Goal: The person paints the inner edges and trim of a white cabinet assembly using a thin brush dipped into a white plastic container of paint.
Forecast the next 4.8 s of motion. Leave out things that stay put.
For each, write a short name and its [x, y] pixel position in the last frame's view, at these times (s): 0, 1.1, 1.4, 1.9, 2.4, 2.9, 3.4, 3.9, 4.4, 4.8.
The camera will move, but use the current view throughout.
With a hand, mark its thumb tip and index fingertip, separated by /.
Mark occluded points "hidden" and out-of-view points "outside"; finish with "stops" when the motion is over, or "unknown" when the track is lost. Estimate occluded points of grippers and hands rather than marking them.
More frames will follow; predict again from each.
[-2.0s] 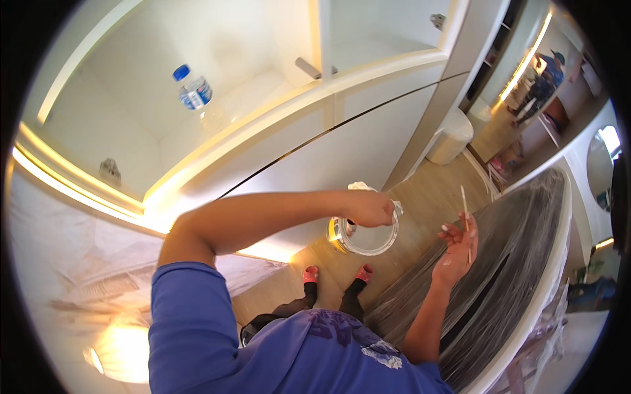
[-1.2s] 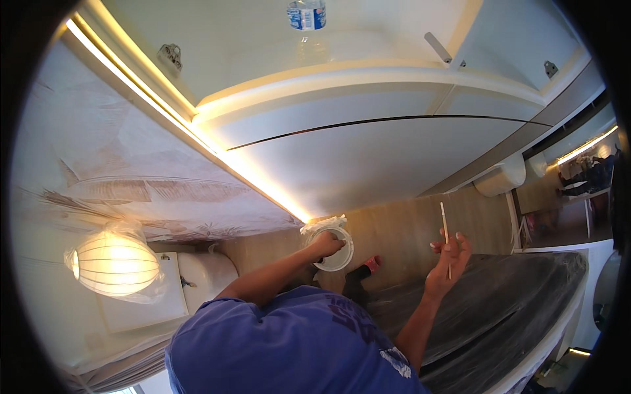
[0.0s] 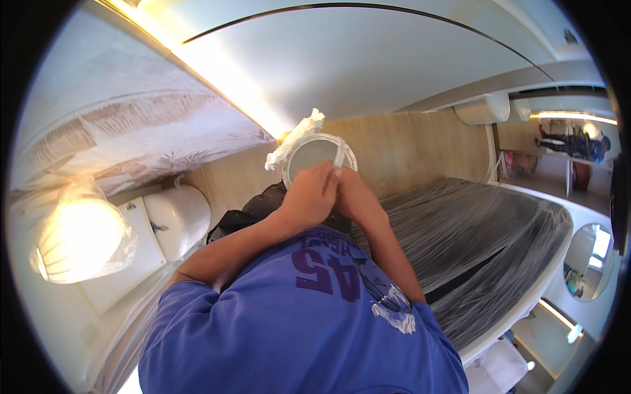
white plastic paint bucket: [318, 163] [321, 169] [297, 159] [285, 156] [282, 157] [280, 152] [280, 158] stops
thin wooden paintbrush: hidden hidden [343, 194] [333, 191] [323, 193] [335, 172] [484, 78] [490, 53] stops
left hand: [337, 170]/[331, 177] [344, 178]/[342, 180] [312, 158]/[310, 174] [285, 151]/[286, 165] [273, 146]/[274, 161] [255, 135]/[257, 151] [253, 142]/[254, 156] [254, 150]/[253, 162] stops
right hand: [329, 182]/[327, 179] [336, 191]/[334, 181] [341, 198]/[338, 189] [335, 199]/[331, 192] [327, 203]/[321, 197] [344, 182]/[341, 175] [484, 81]/[486, 78] [488, 49]/[493, 48] stops

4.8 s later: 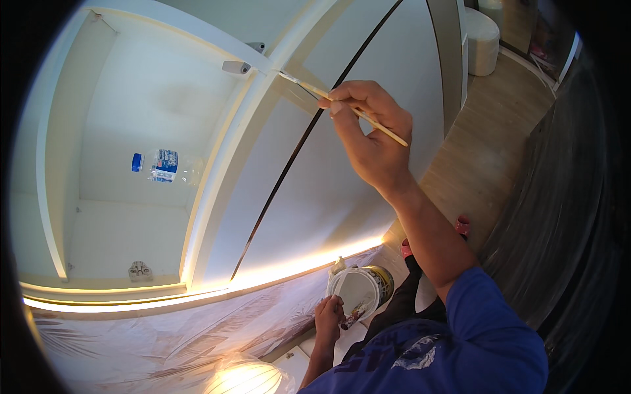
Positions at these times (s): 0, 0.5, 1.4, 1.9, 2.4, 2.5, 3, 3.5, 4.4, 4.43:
thin wooden paintbrush: [344, 105] [345, 103] [342, 105] [341, 104] [338, 113] [338, 107] [343, 106] [333, 117] [345, 98] [346, 98]
right hand: [337, 105]/[337, 99] [338, 103]/[334, 96] [335, 106]/[331, 99] [336, 104]/[329, 99] [330, 113]/[326, 109] [333, 108]/[329, 105] [336, 107]/[332, 99] [326, 115]/[324, 109] [339, 99]/[334, 93] [340, 98]/[335, 92]

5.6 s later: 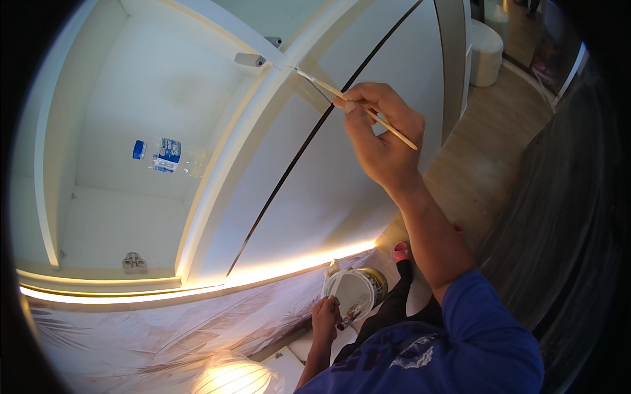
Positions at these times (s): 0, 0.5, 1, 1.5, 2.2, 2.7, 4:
white plastic paint bucket: [353, 295] [352, 291] [351, 275] [346, 277] [333, 281] [329, 285] [349, 286]
thin wooden paintbrush: [357, 104] [390, 247] hidden hidden [367, 278] [381, 272] [396, 112]
left hand: [331, 297]/[338, 304] [335, 289]/[342, 298] [345, 268]/[351, 281] [344, 265]/[350, 273] [326, 266]/[335, 277] [319, 272]/[328, 284] [327, 285]/[334, 295]
right hand: [353, 106]/[351, 99] [388, 247]/[386, 243] [373, 277]/[369, 273] [357, 265]/[350, 260] [364, 277]/[357, 275] [385, 274]/[380, 271] [391, 113]/[389, 107]

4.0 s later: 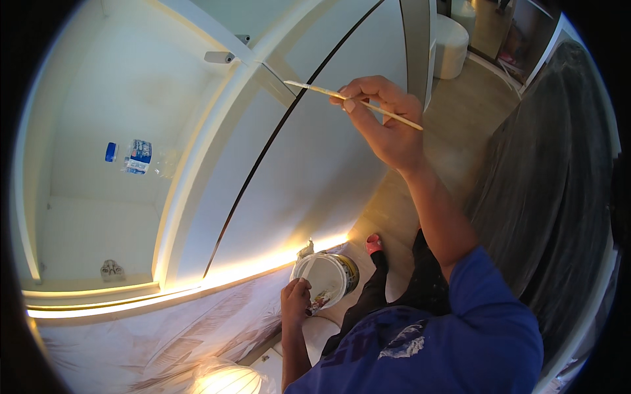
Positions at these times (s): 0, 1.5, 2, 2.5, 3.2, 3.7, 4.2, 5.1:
thin wooden paintbrush: [354, 100] [330, 87] stops
right hand: [349, 102]/[347, 96] [324, 88]/[319, 84] [323, 88]/[319, 82] [319, 87]/[315, 81] [320, 89]/[316, 86] [320, 88]/[315, 83] [326, 91]/[318, 88] [320, 88]/[315, 84]

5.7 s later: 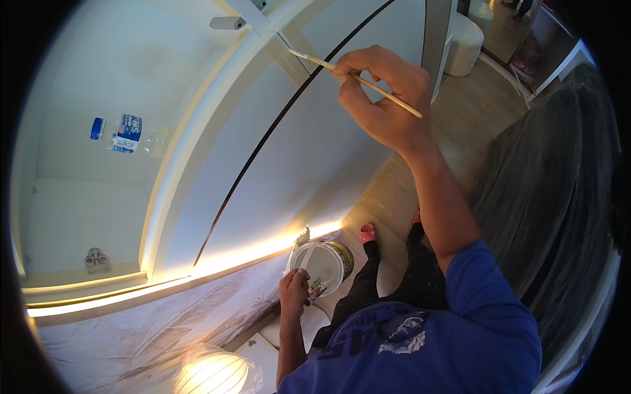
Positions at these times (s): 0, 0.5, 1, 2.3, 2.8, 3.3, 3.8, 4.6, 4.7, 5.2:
white plastic paint bucket: [319, 269] [320, 268] [320, 269] [318, 267] [319, 267] [319, 266] [317, 267] [318, 265] [317, 265] [328, 255]
thin wooden paintbrush: [357, 78] [353, 65] [355, 81] [356, 79] [357, 89] [347, 69] [350, 79] [341, 72] [338, 70] [372, 154]
left hand: [302, 271]/[308, 281] [301, 271]/[308, 280] [302, 271]/[309, 280] [301, 271]/[308, 280] [301, 271]/[308, 280] [302, 269]/[308, 279] [301, 270]/[307, 279] [300, 270]/[307, 278] [300, 269]/[307, 278] [320, 256]/[323, 266]
right hand: [352, 74]/[342, 70] [344, 67]/[340, 60] [350, 79]/[342, 76] [348, 77]/[341, 72] [347, 89]/[342, 81] [338, 65]/[328, 59] [339, 79]/[337, 72] [332, 68]/[323, 62] [327, 71]/[323, 64] [372, 155]/[373, 151]

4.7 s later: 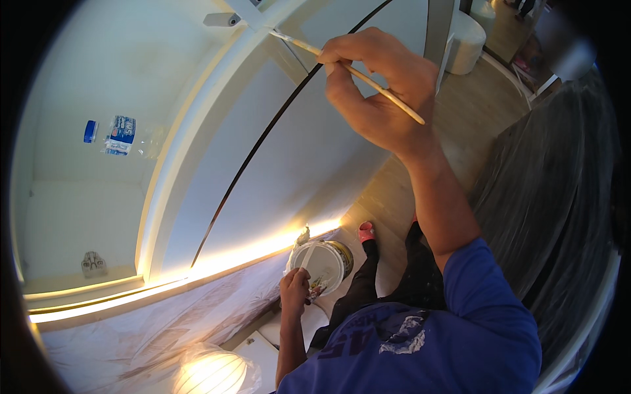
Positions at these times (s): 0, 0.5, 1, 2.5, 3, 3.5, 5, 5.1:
white plastic paint bucket: [319, 267] [330, 257] [359, 230] [310, 273] [310, 282] [344, 263] stops
thin wooden paintbrush: [349, 69] [380, 157] [421, 189] [357, 257] [365, 263] [398, 165] [379, 92] [376, 89]
left hand: [302, 271]/[309, 280] [322, 258]/[325, 268] [339, 227]/[344, 242] [309, 264]/[322, 264] [303, 276]/[317, 279] [321, 272]/[331, 277] stops
right hand: [337, 69]/[334, 61] [380, 157]/[381, 154] [420, 194]/[417, 188] [356, 261]/[347, 261] [373, 264]/[364, 262] [401, 170]/[393, 169] [379, 94]/[378, 83] [378, 92]/[375, 80]

